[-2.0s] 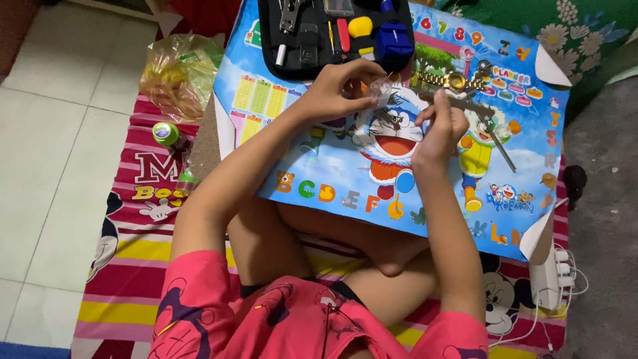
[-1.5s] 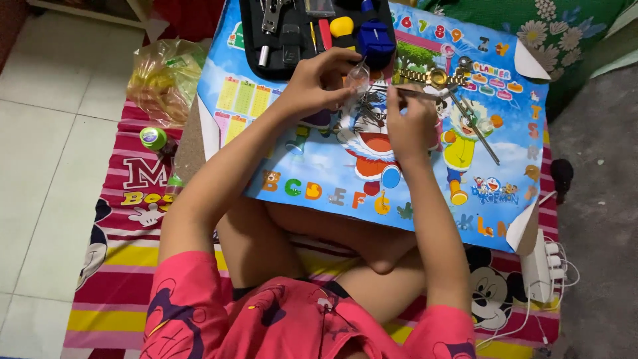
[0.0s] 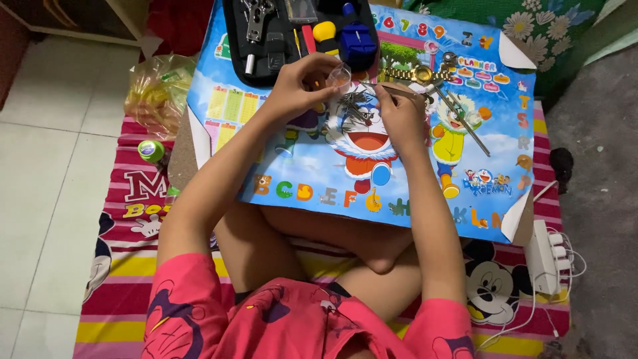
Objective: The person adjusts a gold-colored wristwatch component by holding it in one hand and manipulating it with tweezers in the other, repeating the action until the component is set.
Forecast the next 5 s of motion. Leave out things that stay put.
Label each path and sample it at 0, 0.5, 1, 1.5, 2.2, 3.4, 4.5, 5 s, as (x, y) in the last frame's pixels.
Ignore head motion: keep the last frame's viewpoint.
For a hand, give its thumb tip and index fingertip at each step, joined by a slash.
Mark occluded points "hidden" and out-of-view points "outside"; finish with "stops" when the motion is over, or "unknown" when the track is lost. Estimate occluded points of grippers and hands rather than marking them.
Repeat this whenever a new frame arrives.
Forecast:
metal tweezers: (395, 91) (389, 91) (392, 91) (400, 88) (407, 88) (396, 92) (392, 90) (400, 89)
right hand: (379, 88)/(376, 93) (376, 92)/(371, 87) (372, 87)/(370, 80) (386, 86)/(380, 80) (384, 83)/(380, 79) (382, 90)/(384, 104) (376, 88)/(381, 110) (386, 87)/(387, 109)

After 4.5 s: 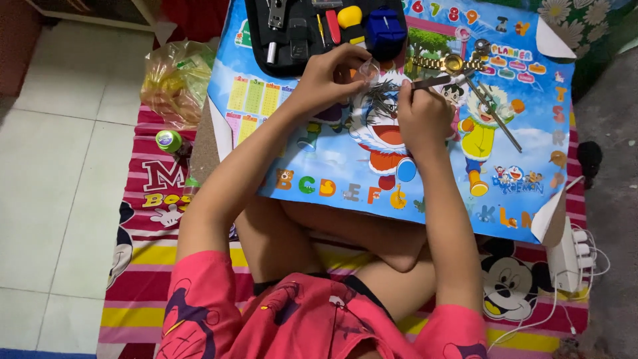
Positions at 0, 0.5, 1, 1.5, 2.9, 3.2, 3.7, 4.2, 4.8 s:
metal tweezers: (424, 85) (431, 83) (429, 84) (428, 86) (427, 86) (428, 87) (438, 96) (415, 99) (409, 101)
small clear plastic container: (367, 73) (368, 73) (368, 72) (369, 74) (368, 75) (369, 75) (367, 77) (370, 89) (367, 90)
left hand: (368, 89)/(370, 59) (367, 89)/(369, 61) (367, 87)/(368, 62) (367, 87)/(368, 63) (365, 89)/(367, 67) (366, 89)/(369, 66) (365, 88)/(366, 67) (370, 102)/(373, 72) (364, 98)/(370, 81)
right hand: (407, 83)/(410, 105) (416, 81)/(415, 104) (412, 80)/(413, 104) (411, 82)/(411, 111) (407, 84)/(400, 109) (410, 82)/(401, 108) (425, 86)/(406, 112) (396, 91)/(386, 115) (388, 95)/(384, 118)

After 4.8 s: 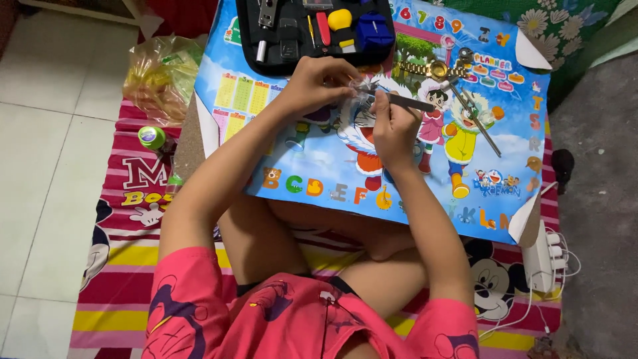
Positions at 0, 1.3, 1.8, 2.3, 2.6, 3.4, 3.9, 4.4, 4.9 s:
metal tweezers: (398, 100) (425, 85) (424, 82) (425, 84) (418, 93) (423, 90) (423, 86) (422, 86) (413, 94)
small clear plastic container: (357, 88) (357, 72) (355, 72) (357, 79) (355, 80) (355, 74) (355, 77) stops
right hand: (377, 92)/(373, 116) (409, 78)/(399, 102) (410, 79)/(400, 101) (408, 77)/(400, 106) (396, 90)/(390, 108) (413, 84)/(405, 102) (410, 82)/(405, 103) (410, 81)/(403, 101) (402, 85)/(395, 95)

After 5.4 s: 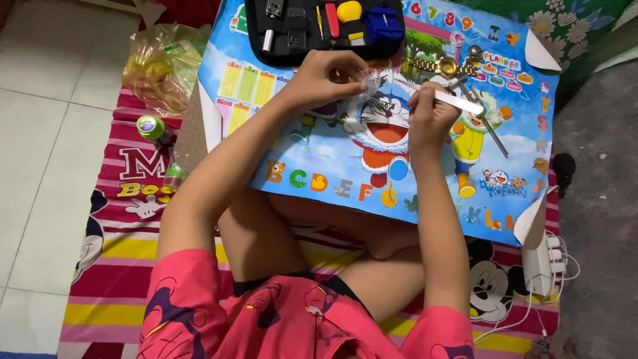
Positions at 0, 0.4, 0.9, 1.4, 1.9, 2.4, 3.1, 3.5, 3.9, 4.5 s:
metal tweezers: (447, 99) (436, 91) (427, 89) (422, 89) (417, 89) (416, 88) (414, 89) (419, 87) (415, 94) (409, 99)
left hand: (365, 90)/(367, 72) (364, 92)/(373, 70) (367, 94)/(375, 69) (370, 103)/(377, 67) (369, 102)/(377, 70) (367, 102)/(377, 75) (365, 100)/(369, 82) (366, 98)/(369, 80) (367, 87)/(365, 72) (365, 87)/(365, 67)
right hand: (425, 88)/(409, 103) (427, 82)/(410, 105) (411, 83)/(398, 108) (407, 83)/(393, 109) (399, 84)/(387, 108) (397, 83)/(386, 108) (398, 85)/(387, 108) (405, 81)/(394, 110) (404, 83)/(390, 108) (397, 90)/(397, 106)

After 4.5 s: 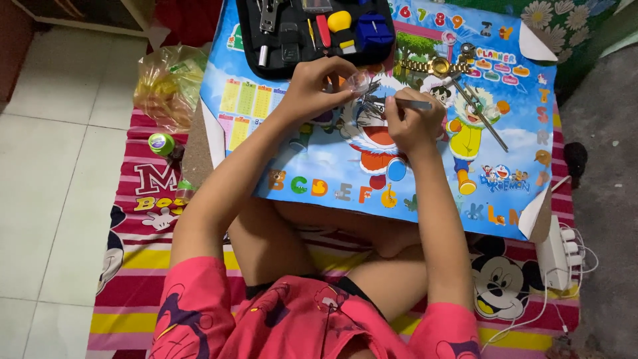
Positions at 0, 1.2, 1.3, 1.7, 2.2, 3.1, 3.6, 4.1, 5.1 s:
metal tweezers: (403, 103) (403, 101) (407, 100) (406, 100) (404, 106) (403, 105) (405, 101) (419, 99) (424, 91)
small clear plastic container: (359, 83) (361, 87) (362, 88) (361, 88) (361, 89) (360, 93) (359, 92) (362, 90) (364, 97)
left hand: (358, 95)/(356, 76) (360, 99)/(358, 81) (361, 100)/(358, 81) (357, 100)/(359, 80) (361, 101)/(359, 82) (361, 101)/(359, 84) (361, 101)/(358, 83) (360, 99)/(357, 84) (362, 108)/(361, 87)
right hand: (391, 95)/(392, 110) (392, 94)/(395, 109) (394, 92)/(395, 106) (397, 93)/(394, 112) (392, 99)/(391, 109) (393, 99)/(392, 112) (395, 95)/(391, 114) (408, 92)/(395, 112) (419, 88)/(407, 109)

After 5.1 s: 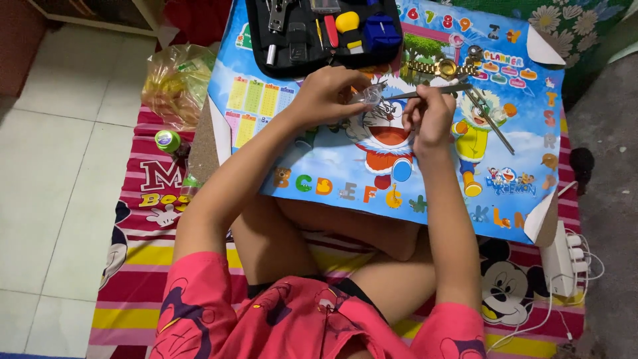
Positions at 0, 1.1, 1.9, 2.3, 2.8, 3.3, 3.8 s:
metal tweezers: (430, 92) (413, 96) (420, 95) (419, 94) (416, 94) (412, 97) (410, 100)
right hand: (425, 88)/(412, 109) (402, 91)/(402, 101) (406, 92)/(400, 115) (404, 92)/(400, 116) (397, 95)/(399, 117) (395, 97)/(396, 118) (395, 98)/(394, 114)

